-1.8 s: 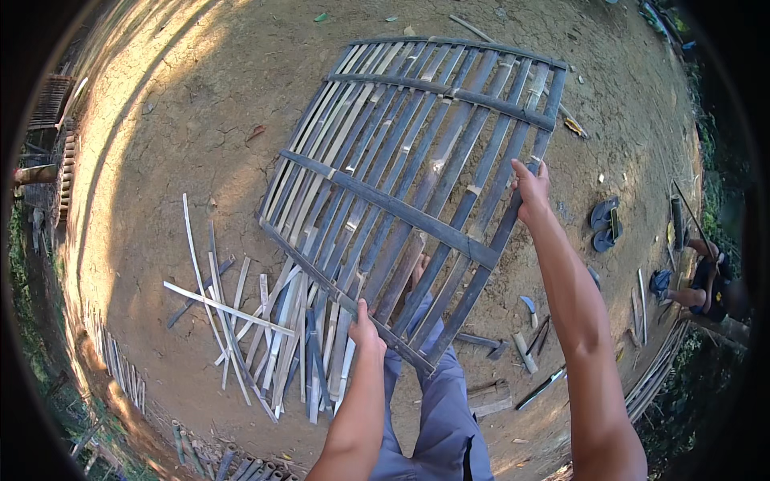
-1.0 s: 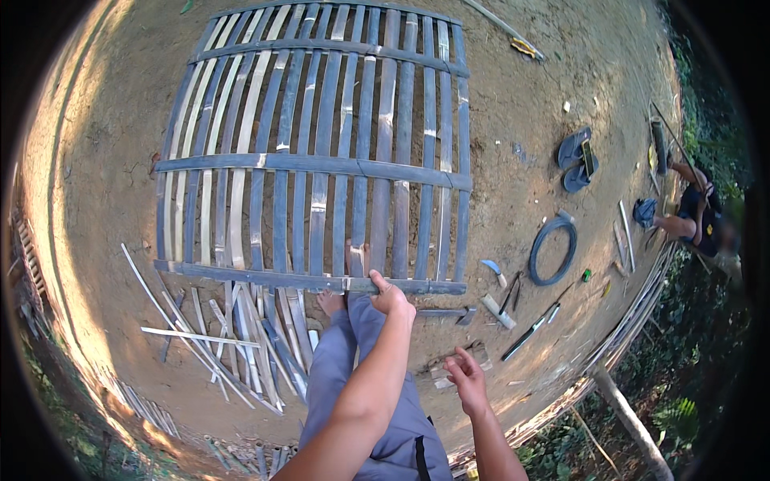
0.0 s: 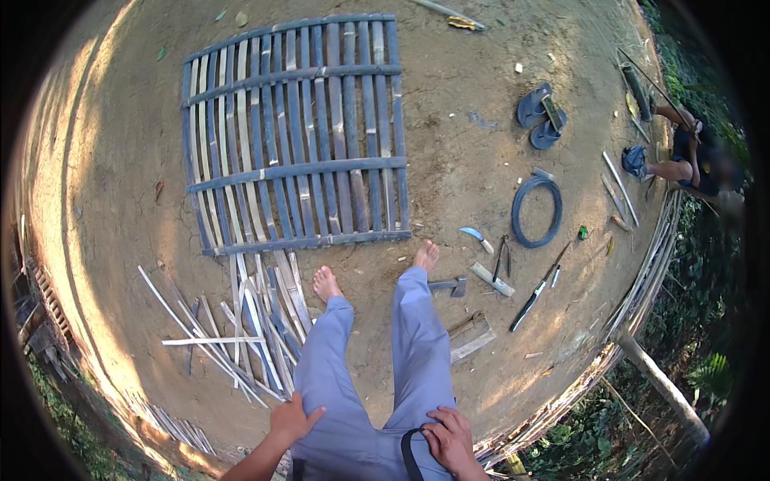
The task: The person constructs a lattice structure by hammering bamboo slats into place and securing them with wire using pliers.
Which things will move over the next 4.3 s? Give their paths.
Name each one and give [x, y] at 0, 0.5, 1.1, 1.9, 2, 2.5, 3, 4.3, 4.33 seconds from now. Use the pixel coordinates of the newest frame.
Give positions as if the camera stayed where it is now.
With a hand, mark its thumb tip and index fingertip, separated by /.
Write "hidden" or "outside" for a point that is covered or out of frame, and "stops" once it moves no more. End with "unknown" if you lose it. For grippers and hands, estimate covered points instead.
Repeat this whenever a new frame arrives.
bamboo lattice panel: [292, 135] [292, 135] [292, 135] [295, 111] [295, 104] [301, 100] [335, 99] stops
pale bamboo slat: hidden hidden hidden [237, 279] [237, 279] [237, 279] [226, 256] hidden hidden
left hand: [318, 408]/[298, 407] [391, 447]/[379, 451] [323, 243]/[326, 252] [318, 193]/[329, 196] [332, 181]/[342, 185] [272, 230]/[265, 224] [228, 259]/[220, 259] [244, 132]/[233, 133] [239, 132]/[229, 133]
right hand: [422, 434]/[425, 428] [516, 417]/[517, 411] [426, 144]/[429, 135] [407, 79]/[411, 70] [402, 95]/[403, 73] [392, 180]/[379, 163] [384, 172]/[380, 161] [417, 190]/[417, 180] [419, 193]/[420, 184]

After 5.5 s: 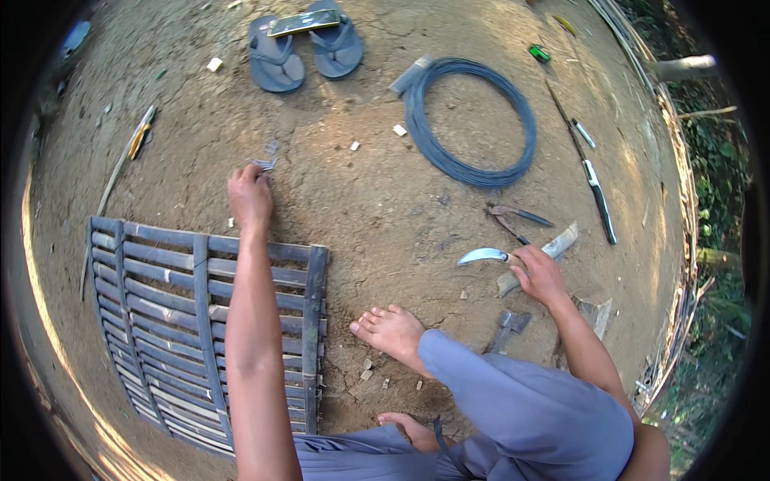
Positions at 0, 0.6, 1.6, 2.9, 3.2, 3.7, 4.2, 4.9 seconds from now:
hatchet: [505, 331] [505, 331] [493, 336] [423, 211] [370, 203] [227, 226] [231, 242] [226, 232]
small nail: hidden hidden hidden [203, 325] [200, 310] stops
left hand: [264, 177]/[260, 171] [255, 178]/[253, 178] [239, 218]/[242, 213] [200, 316]/[203, 317] [199, 305]/[200, 306] [203, 304]/[202, 306] stops
right hand: [516, 270]/[515, 251] [511, 273]/[511, 256] [500, 333]/[510, 335] [389, 267]/[384, 249] [329, 264]/[317, 248] [211, 312]/[195, 291] [221, 312]/[201, 291] [216, 307]/[197, 284]

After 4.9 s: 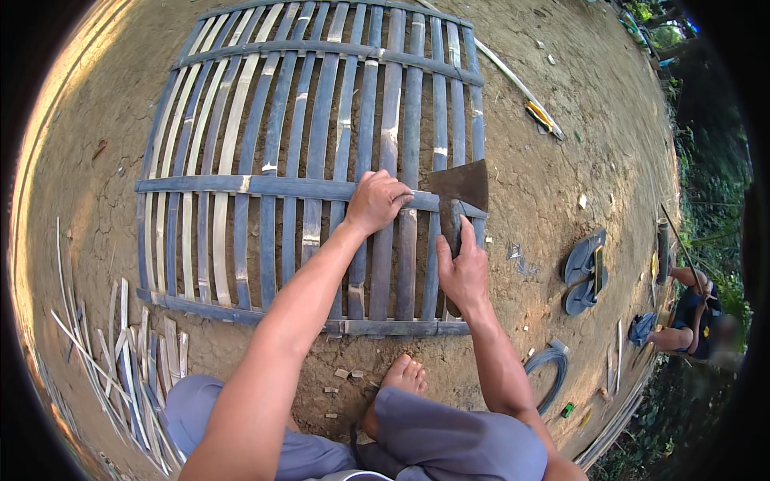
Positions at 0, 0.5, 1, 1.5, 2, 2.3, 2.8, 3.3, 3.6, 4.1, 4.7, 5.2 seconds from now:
hatchet: [454, 210] [448, 223] [462, 223] [440, 225] [451, 205] [441, 222] [461, 203] [437, 213] [433, 201] [431, 190] [383, 192] [405, 204]
left hand: [410, 201]/[406, 196] [376, 152]/[362, 139] [374, 157]/[361, 142] [374, 161]/[361, 144] [372, 159]/[360, 142] [375, 154]/[364, 144] [375, 155]/[364, 143] [372, 152]/[365, 146] [331, 146]/[329, 135] [254, 254]/[255, 255] [253, 273]/[250, 264] [236, 257]/[236, 250]
right hand: [441, 240]/[460, 216] [439, 249]/[457, 225] [438, 250]/[460, 222] [430, 249]/[444, 227] [440, 236]/[458, 209] [431, 245]/[448, 223] [444, 234]/[459, 210] [429, 240]/[445, 222] [424, 230]/[439, 215] [429, 216]/[445, 203] [383, 221]/[399, 201] [395, 231]/[401, 227]

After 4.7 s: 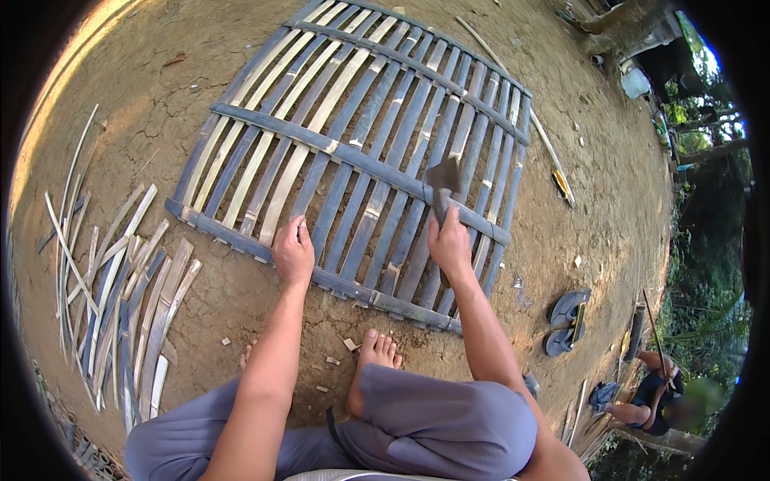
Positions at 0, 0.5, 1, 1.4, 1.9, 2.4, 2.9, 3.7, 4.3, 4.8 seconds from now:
hatchet: [442, 196] [453, 212] [444, 271] [443, 274] [444, 275] [447, 274] [380, 143] [346, 152] [306, 125] [322, 122]
small nail: hidden [296, 207] [303, 133] [338, 150] [283, 129] [282, 127] [288, 129] [284, 130] [295, 127] [297, 128]
left hand: [302, 225]/[302, 217] [297, 204]/[297, 199] [310, 130]/[307, 129] [349, 147]/[345, 145] [293, 126]/[289, 125] [290, 122]/[287, 123] [295, 126]/[292, 124] [292, 125]/[292, 125] [298, 127]/[297, 125] [299, 128]/[298, 126]
right hand: [435, 218]/[450, 208] [439, 231]/[442, 231] [434, 285]/[440, 279] [433, 289]/[442, 282] [433, 288]/[441, 283] [435, 287]/[442, 283] [382, 177]/[393, 155] [331, 176]/[347, 167] [309, 153]/[323, 137] [307, 149]/[325, 137]

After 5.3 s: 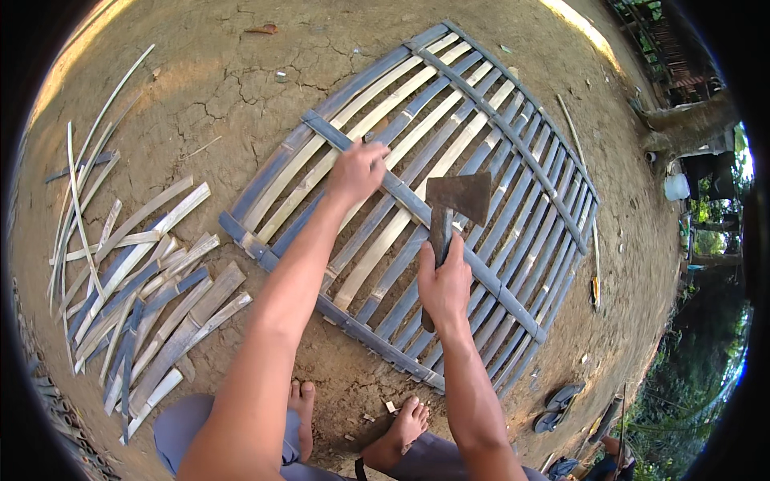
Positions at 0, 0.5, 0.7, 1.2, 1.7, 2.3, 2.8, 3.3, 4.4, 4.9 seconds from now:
bamboo lattice panel: [443, 202] [443, 202] [443, 202] [443, 202] [443, 202] [443, 202] [443, 202] [443, 202] [443, 202] [476, 242]
hatchet: [445, 219] [435, 223] [425, 216] [438, 220] [464, 234] [451, 238] [433, 271] [457, 355] [483, 386] [462, 462]
left hand: [387, 157]/[385, 148] [386, 124]/[367, 104] [385, 124]/[367, 105] [384, 127]/[369, 106] [383, 128]/[371, 107] [396, 122]/[377, 103] [383, 125]/[371, 108] [327, 305]/[322, 273] [360, 371]/[349, 350] [354, 374]/[349, 351]
right hand: [427, 246]/[448, 232] [417, 247]/[438, 229] [415, 247]/[432, 235] [417, 239]/[435, 221] [420, 236]/[438, 223] [432, 259]/[443, 252] [419, 303]/[423, 294] [462, 380]/[469, 357] [480, 406]/[492, 400] [441, 472]/[454, 472]

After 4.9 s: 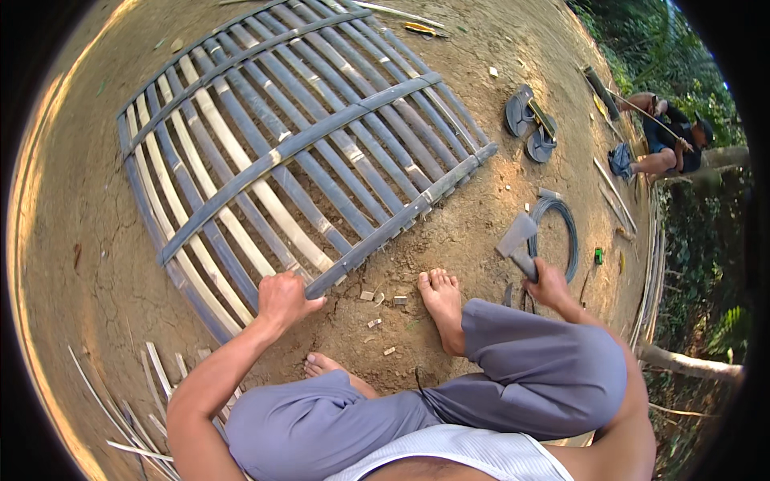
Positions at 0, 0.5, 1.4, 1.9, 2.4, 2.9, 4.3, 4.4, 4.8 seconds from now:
bamboo lattice panel: [295, 130] [304, 130] [304, 122] [295, 134] [283, 166] [285, 174] [302, 171] stops
hatchet: [521, 253] [494, 281] [482, 274] stops
left hand: [320, 303]/[294, 294] [358, 294]/[329, 289] [348, 302]/[310, 299] [339, 306]/[290, 300] [321, 346]/[280, 341] [309, 341]/[285, 332] [520, 442]/[545, 381] [522, 399]/[560, 305] [412, 157]/[420, 173]
right hand: [521, 280]/[531, 267] [491, 310]/[502, 298] [440, 161]/[442, 149] [456, 166]/[459, 159] [474, 264]/[466, 263] [497, 277]/[497, 261] [485, 258]/[487, 247] [481, 244]/[483, 233] [422, 174]/[424, 160]

